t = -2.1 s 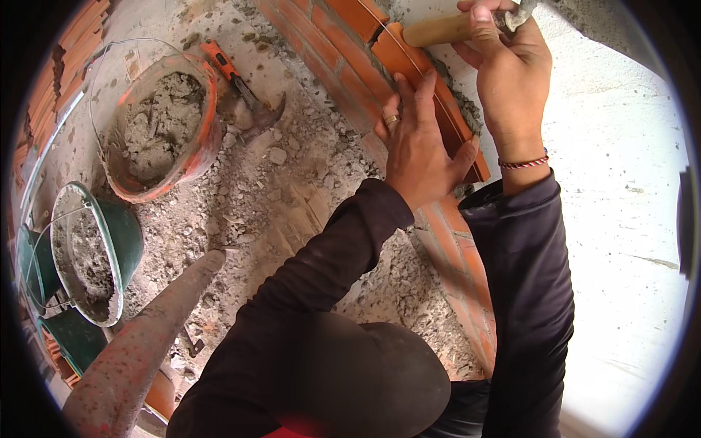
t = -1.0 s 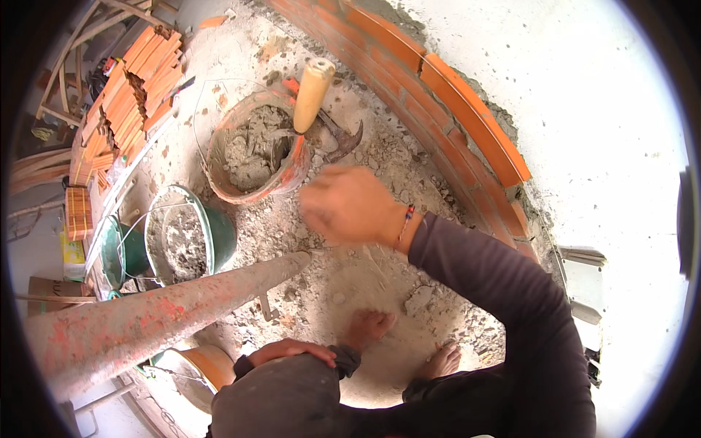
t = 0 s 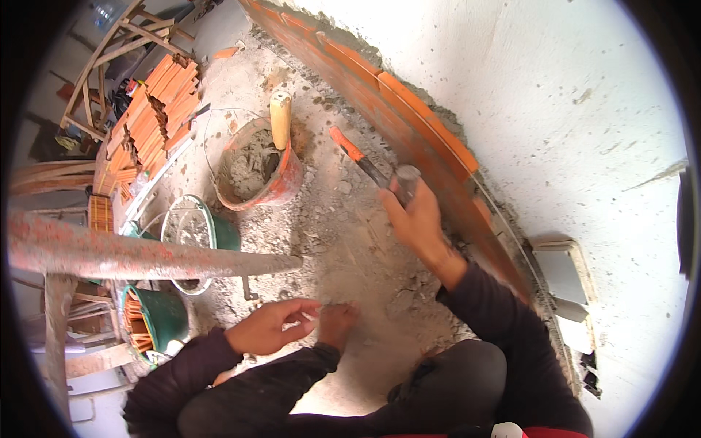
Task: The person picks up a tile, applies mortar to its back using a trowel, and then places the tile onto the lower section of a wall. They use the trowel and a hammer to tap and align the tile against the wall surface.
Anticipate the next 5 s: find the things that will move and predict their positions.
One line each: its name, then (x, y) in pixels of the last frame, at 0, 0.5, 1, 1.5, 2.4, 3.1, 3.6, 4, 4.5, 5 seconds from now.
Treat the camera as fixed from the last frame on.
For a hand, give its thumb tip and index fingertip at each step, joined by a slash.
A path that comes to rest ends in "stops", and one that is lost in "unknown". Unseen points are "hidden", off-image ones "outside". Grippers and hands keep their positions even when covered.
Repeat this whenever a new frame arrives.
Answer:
claw hammer with orange and black handle: (370, 169) (547, 175) (554, 192) (427, 223) (515, 182) (528, 179) (522, 138) (483, 122) (474, 130) (472, 130)
left hand: (317, 320)/(322, 299) (402, 101)/(385, 106) (405, 97)/(409, 94) (382, 139)/(412, 177) (411, 86)/(388, 89) (410, 88)/(387, 89) (453, 128)/(410, 117) (453, 129)/(417, 122) stops
right hand: (385, 190)/(396, 187) (596, 292)/(611, 287) (602, 291)/(613, 282) (454, 362)/(502, 300) (552, 265)/(579, 257) (552, 268)/(579, 260) (558, 225)/(589, 227) (517, 191)/(542, 182) (511, 186)/(531, 178) (507, 185)/(526, 177)

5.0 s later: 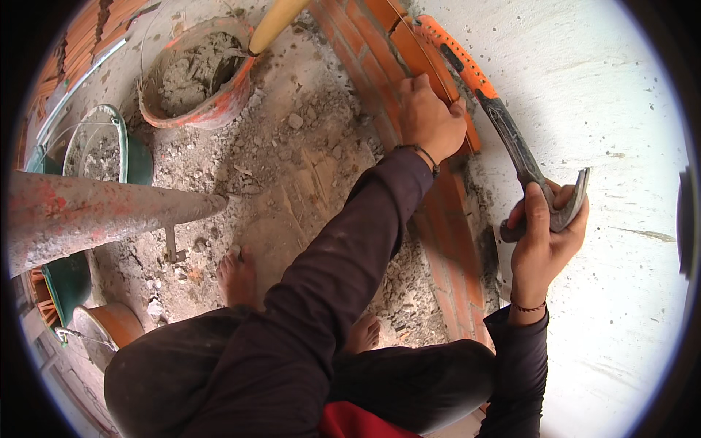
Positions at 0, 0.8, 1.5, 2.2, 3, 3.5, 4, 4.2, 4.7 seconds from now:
claw hammer with orange and black handle: (498, 116) (539, 155) (533, 182) (528, 143) (551, 187) (413, 276) (447, 291) (492, 269) (505, 244)
left hand: (462, 101)/(422, 79) (433, 61)/(400, 41) (428, 43)/(395, 26) (455, 89)/(418, 57) (420, 53)/(394, 29) (430, 61)/(422, 26) (419, 41)/(409, 25) (404, 33)/(405, 23) (379, 30)/(407, 21)
right hand: (535, 185)/(547, 184) (563, 239)/(575, 245) (553, 258)/(564, 249) (555, 227)/(569, 228) (576, 288)/(587, 276) (434, 352)/(445, 329) (466, 360)/(466, 360) (488, 341)/(489, 347) (493, 326)/(501, 327)

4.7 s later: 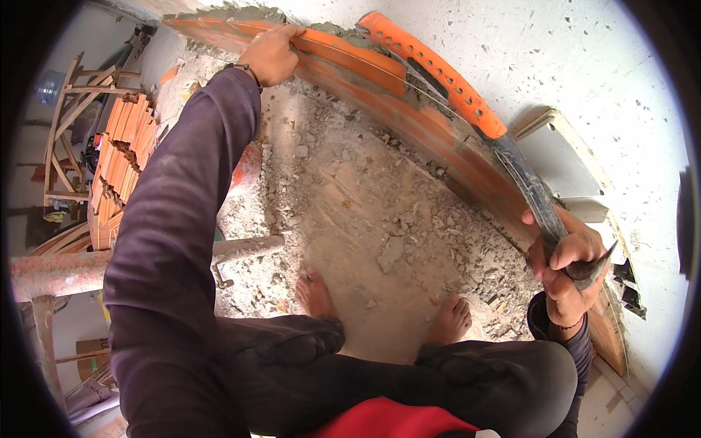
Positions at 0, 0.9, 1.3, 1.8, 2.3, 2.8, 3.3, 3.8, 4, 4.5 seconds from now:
claw hammer with orange and black handle: (504, 148) (499, 138) (421, 74) (397, 82) (453, 88) (473, 224) (479, 215) (561, 121) (544, 101) (441, 68)
left hand: (283, 54)/(299, 28) (332, 62)/(300, 41) (344, 55)/(317, 45) (327, 68)/(303, 53) (338, 56)/(314, 32) (337, 72)/(318, 53) (364, 62)/(357, 50) (326, 36)/(305, 36) (319, 34)/(299, 35) (348, 70)/(312, 56)
right hand: (545, 266)/(554, 264) (541, 269)/(553, 258) (497, 185)/(482, 153) (474, 178)/(460, 151) (519, 216)/(526, 188) (526, 293)/(525, 276) (527, 285)/(526, 270) (582, 285)/(590, 272) (581, 267)/(593, 250) (527, 196)/(531, 164)

